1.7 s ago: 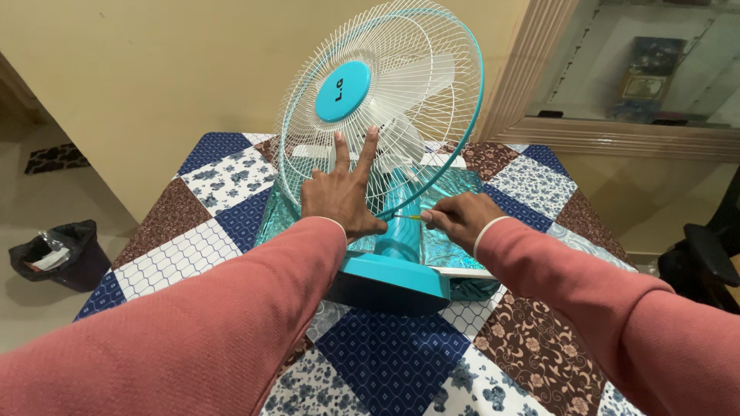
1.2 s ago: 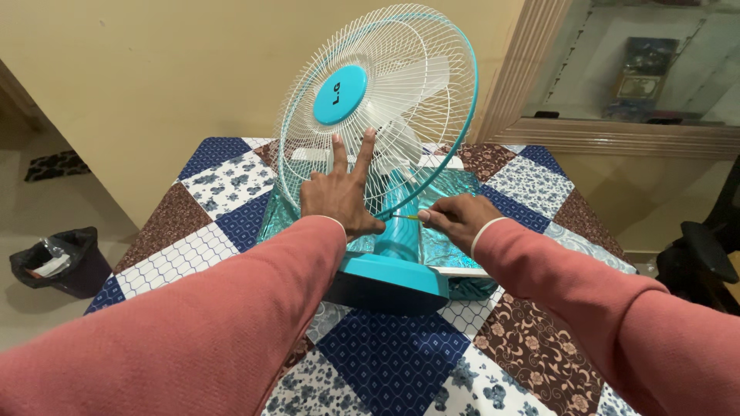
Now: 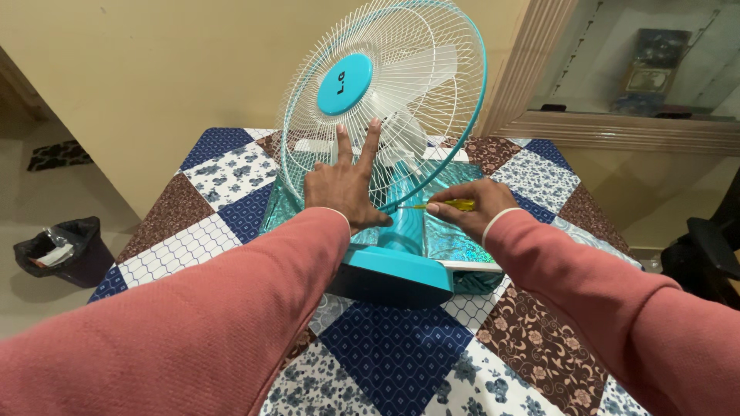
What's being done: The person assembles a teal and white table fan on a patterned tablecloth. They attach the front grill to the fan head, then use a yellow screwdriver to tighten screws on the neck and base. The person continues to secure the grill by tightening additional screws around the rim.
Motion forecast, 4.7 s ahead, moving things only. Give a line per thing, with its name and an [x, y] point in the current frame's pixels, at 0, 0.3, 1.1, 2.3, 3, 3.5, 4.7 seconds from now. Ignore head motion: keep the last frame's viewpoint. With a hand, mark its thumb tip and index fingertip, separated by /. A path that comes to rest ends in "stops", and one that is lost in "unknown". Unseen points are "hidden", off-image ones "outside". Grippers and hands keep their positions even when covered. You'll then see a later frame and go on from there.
yellow screwdriver: [441, 206] [440, 206] [440, 204] [419, 207] [418, 204] [414, 210] [412, 215]
right hand: [429, 210]/[432, 203] [428, 210]/[430, 204] [432, 204]/[440, 203] [415, 196]/[425, 217] [412, 212]/[413, 201] [414, 204]/[427, 216] [403, 205]/[424, 226]

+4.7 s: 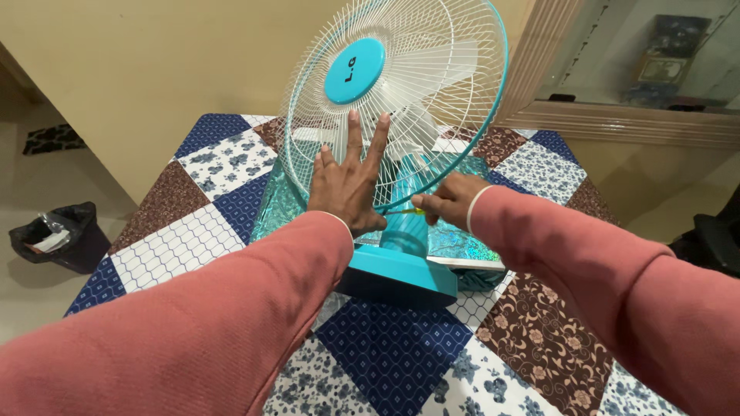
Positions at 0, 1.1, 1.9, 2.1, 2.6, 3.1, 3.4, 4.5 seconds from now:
yellow screwdriver: [417, 211] [422, 215] [413, 213] [410, 213] [410, 209] [413, 209] [422, 209] [426, 227]
left hand: [382, 227]/[385, 116] [383, 226]/[384, 116] [367, 187]/[350, 202] [350, 190]/[353, 206] [354, 214]/[369, 217] [365, 215]/[375, 213] [370, 217]/[375, 220] [384, 215]/[392, 225]
right hand: [408, 201]/[429, 223] [417, 204]/[428, 234] [417, 213]/[419, 217] [415, 213]/[418, 216] [414, 209]/[414, 211] [412, 211]/[416, 204] [418, 210]/[423, 205] [423, 230]/[428, 225]

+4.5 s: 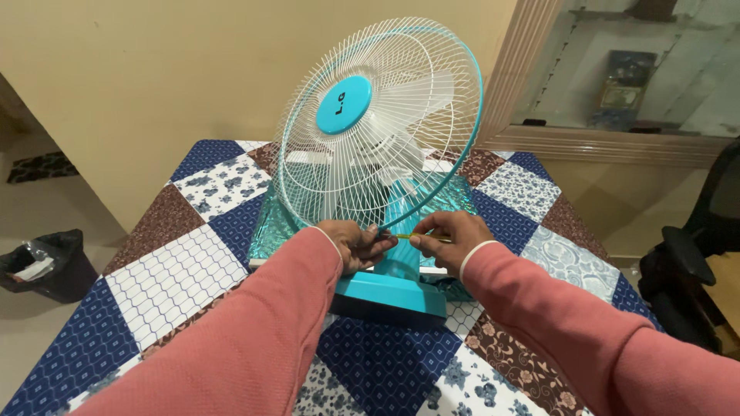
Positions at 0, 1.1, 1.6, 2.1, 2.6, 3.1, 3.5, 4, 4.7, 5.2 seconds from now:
yellow screwdriver: [416, 237] [430, 212] [421, 216] [430, 218] [423, 219] [417, 214] [410, 208] [408, 220] [410, 219] [425, 215]
left hand: [376, 227]/[384, 237] [390, 209]/[394, 217] [379, 222]/[388, 221] [380, 220]/[388, 223] [379, 220]/[386, 224] [380, 220]/[385, 227] [374, 219]/[379, 229] [377, 219]/[382, 231] stops
right hand: [413, 240]/[418, 235] [428, 214]/[432, 211] [424, 213]/[431, 221] [432, 206]/[433, 227] [424, 206]/[427, 230] [421, 208]/[426, 211] [412, 211]/[408, 201] [411, 220]/[415, 217] [409, 212]/[416, 209] [416, 226]/[412, 216]

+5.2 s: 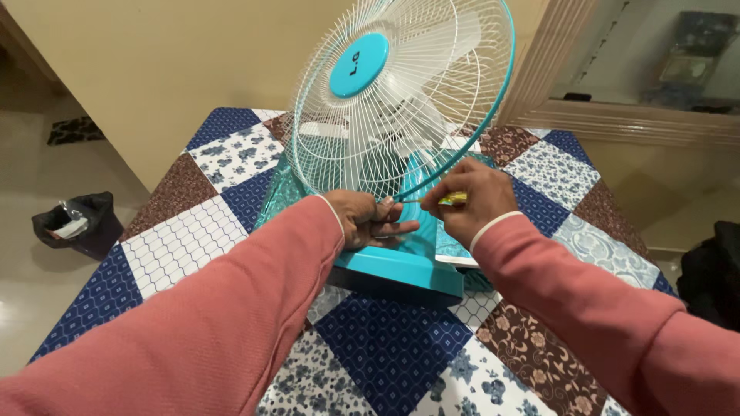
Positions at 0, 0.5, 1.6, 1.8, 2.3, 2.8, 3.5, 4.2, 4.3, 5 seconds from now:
yellow screwdriver: [442, 199] [436, 204] [440, 198] [440, 200] [426, 207] [443, 204] [430, 208] [436, 206] [432, 206] [438, 212]
right hand: [431, 211]/[427, 199] [426, 206]/[438, 202] [424, 207]/[430, 193] [424, 210]/[433, 188] [425, 198]/[443, 207] [429, 217]/[437, 200] [432, 197]/[450, 203] [436, 192]/[447, 200] [430, 195]/[441, 194] [436, 199]/[448, 219]

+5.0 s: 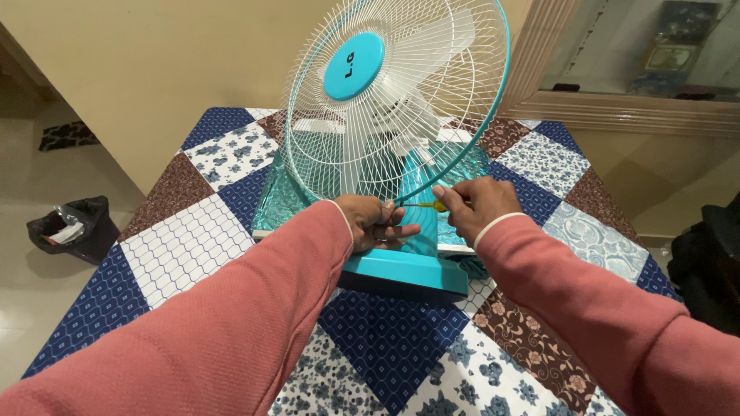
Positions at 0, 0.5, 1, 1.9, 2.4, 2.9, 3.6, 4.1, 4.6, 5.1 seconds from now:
yellow screwdriver: [436, 205] [444, 199] [444, 200] [446, 200] [435, 205] [445, 202] [446, 203] [446, 199] [445, 193] [445, 192]
right hand: [434, 192]/[446, 211] [433, 210]/[435, 195] [428, 209]/[437, 193] [435, 209]/[435, 193] [435, 197]/[442, 203] [433, 211]/[436, 192] [437, 213]/[437, 196] [439, 210]/[440, 191] [437, 202]/[438, 185] [437, 203]/[437, 187]

